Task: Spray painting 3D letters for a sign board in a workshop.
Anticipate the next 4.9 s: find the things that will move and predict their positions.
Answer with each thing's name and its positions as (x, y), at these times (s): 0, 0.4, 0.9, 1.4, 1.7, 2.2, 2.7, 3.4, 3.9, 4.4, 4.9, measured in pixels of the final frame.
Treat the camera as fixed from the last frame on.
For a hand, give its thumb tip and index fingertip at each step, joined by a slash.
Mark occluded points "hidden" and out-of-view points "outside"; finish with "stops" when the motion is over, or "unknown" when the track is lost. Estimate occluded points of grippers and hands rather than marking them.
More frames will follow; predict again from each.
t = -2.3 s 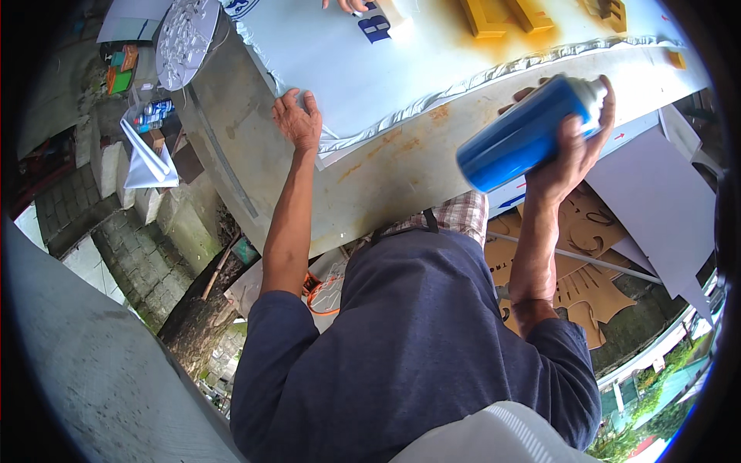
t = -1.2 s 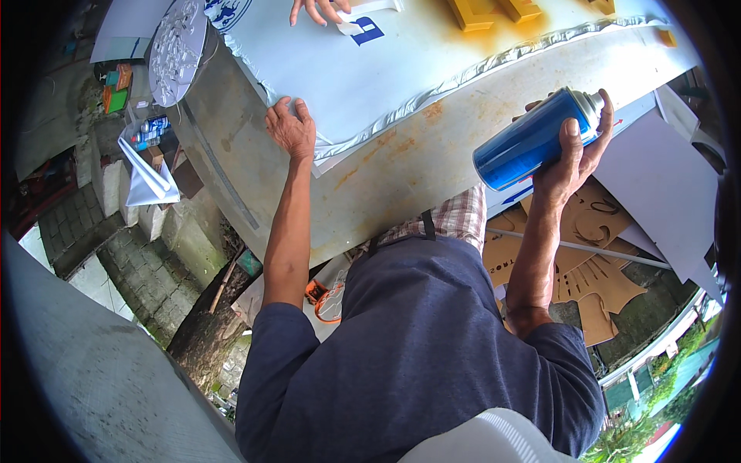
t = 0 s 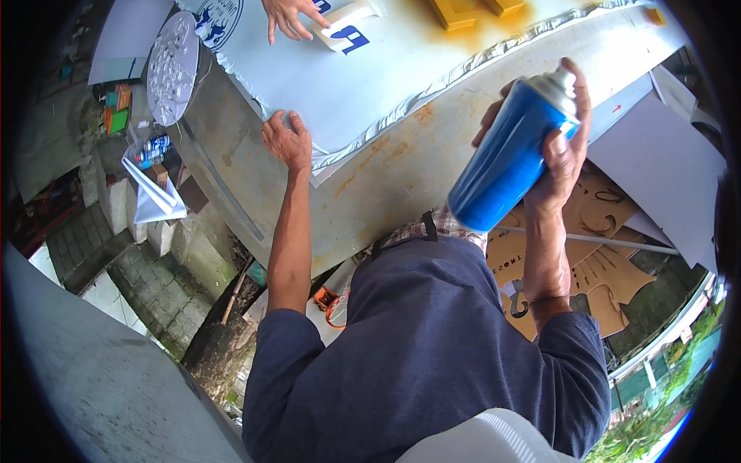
blue spray paint can: (513, 152) (550, 134) (561, 134) (573, 151) (578, 159) (575, 138) (565, 128) (559, 117) (555, 107) (578, 101) (577, 115)
left hand: (295, 114)/(283, 112) (293, 113)/(282, 112) (294, 111)/(283, 110) (313, 65)/(291, 52) (336, 37)/(317, 16) (345, 42)/(325, 42) (364, 59)/(317, 33) (369, 41)/(331, 19) (370, 44)/(328, 23) (343, 62)/(305, 49) (308, 109)/(292, 101)
right hand: (614, 104)/(578, 53) (602, 123)/(607, 76) (603, 118)/(621, 88) (614, 139)/(637, 105) (619, 149)/(644, 117) (617, 127)/(641, 97) (606, 110)/(632, 76) (599, 97)/(621, 63) (592, 83)/(614, 52) (624, 86)/(633, 58) (621, 98)/(577, 53)

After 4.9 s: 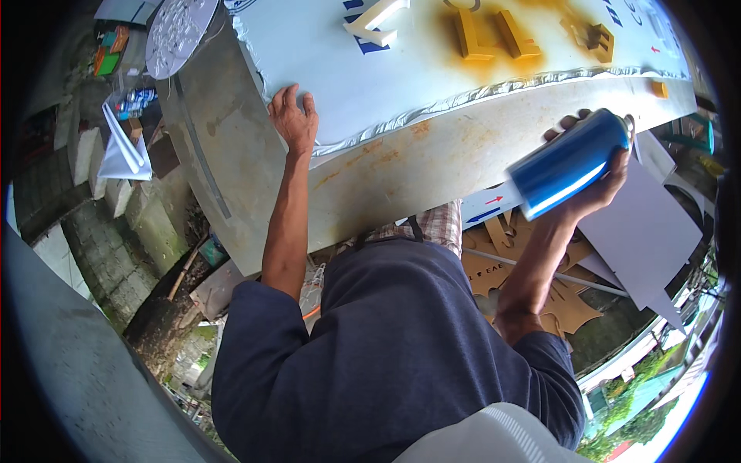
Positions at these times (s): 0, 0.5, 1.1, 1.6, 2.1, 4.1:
blue spray paint can: (567, 163) (546, 147) (523, 140) (533, 124) (533, 125) (450, 108)
left hand: (308, 96)/(295, 84) (311, 95)/(299, 85) (391, 43)/(344, 21) (390, 40)/(365, 13) (371, 42)/(341, 16) unknown
right hand: (608, 159)/(580, 113) (589, 131)/(577, 96) (553, 113)/(590, 86) (565, 100)/(592, 76) (575, 99)/(594, 80) (454, 79)/(490, 66)

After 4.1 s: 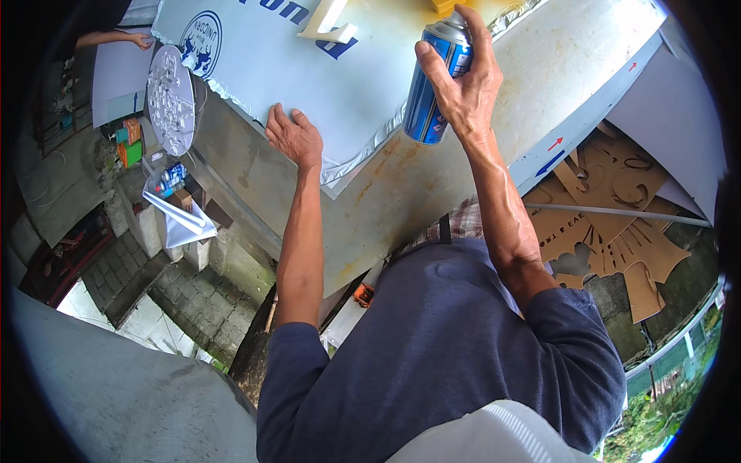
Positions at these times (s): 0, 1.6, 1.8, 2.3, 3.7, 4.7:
blue spray paint can: (438, 81) (444, 70) (448, 67) (444, 67) outside outside
right hand: (423, 48)/(459, 10) (425, 38)/outside (432, 33)/outside (430, 42)/outside outside outside

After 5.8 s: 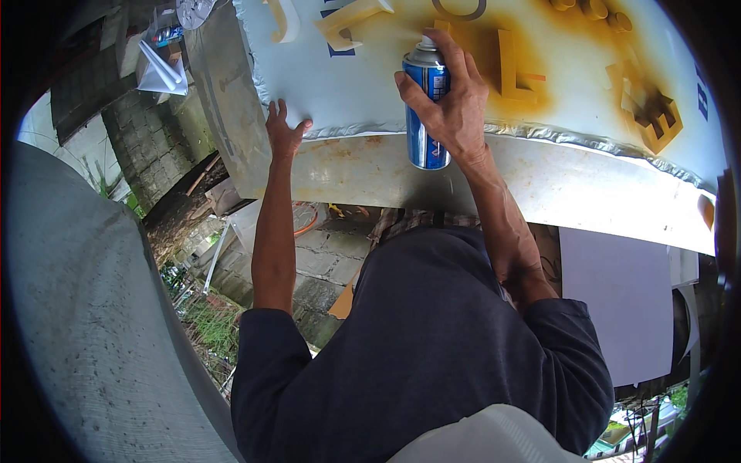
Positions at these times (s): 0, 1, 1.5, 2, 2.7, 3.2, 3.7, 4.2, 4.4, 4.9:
blue spray paint can: (427, 106) (505, 106) (492, 161) (456, 55) (462, 7) (458, 9) (447, 15) (445, 16) (446, 24) (438, 36)
left hand: (314, 122)/(281, 99) (313, 122)/(280, 100) (316, 119)/(284, 97) (330, 120)/(286, 100) (330, 130)/(284, 111) stops
right hand: (402, 82)/(430, 33) (554, 76)/(571, 58) (524, 149)/(561, 90) (420, 41)/outside outside (417, 5)/outside (411, 12)/outside (410, 14)/outside (410, 22)/outside (405, 31)/outside

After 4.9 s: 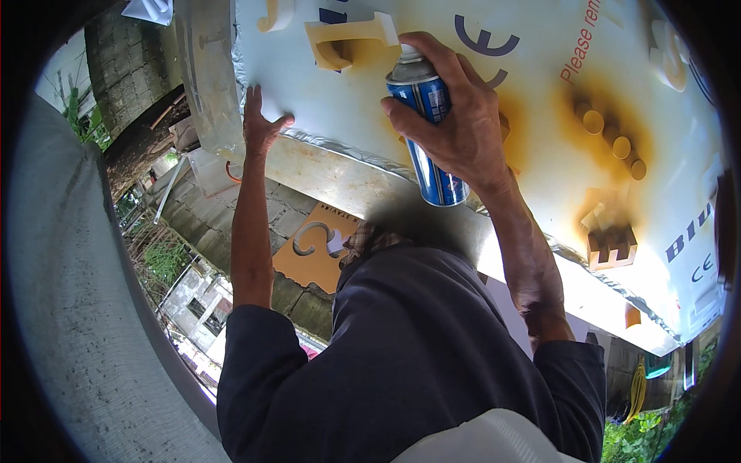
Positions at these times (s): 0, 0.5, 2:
blue spray paint can: (427, 128) (416, 127) (479, 211)
right hand: (396, 102)/(408, 39) (386, 107)/(407, 40) (484, 191)/(555, 134)

